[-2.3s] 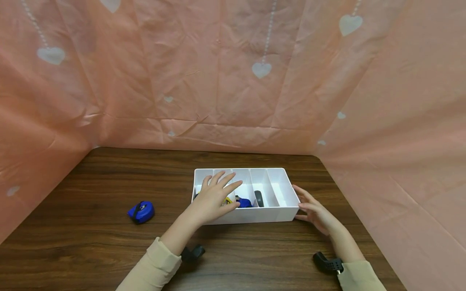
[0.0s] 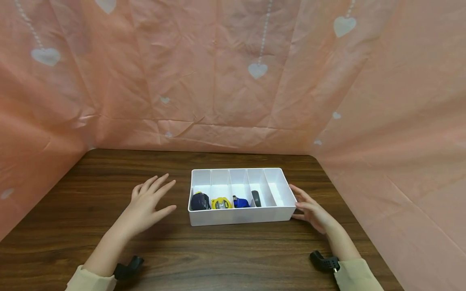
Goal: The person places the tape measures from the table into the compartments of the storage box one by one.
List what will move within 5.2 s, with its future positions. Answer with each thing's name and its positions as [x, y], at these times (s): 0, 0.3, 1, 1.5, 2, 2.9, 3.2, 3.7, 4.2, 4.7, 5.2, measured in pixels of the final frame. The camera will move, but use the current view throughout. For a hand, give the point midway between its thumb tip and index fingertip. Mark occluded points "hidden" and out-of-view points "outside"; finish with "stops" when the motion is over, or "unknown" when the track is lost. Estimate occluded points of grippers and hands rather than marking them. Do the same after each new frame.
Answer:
left hand: [180, 194] [171, 198] [160, 202] [155, 205] [150, 209] [147, 213] [148, 214] [148, 213] [149, 210] [150, 207] [151, 204]

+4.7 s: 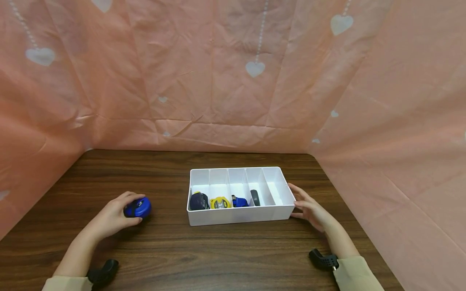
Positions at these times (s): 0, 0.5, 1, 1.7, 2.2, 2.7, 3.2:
blue tape measure with black strap: [138, 208] [139, 204] [142, 200] [151, 193] [159, 189] [169, 185] [181, 183]
left hand: [149, 207] [150, 204] [153, 200] [162, 193] [169, 189] [179, 186] [191, 184]

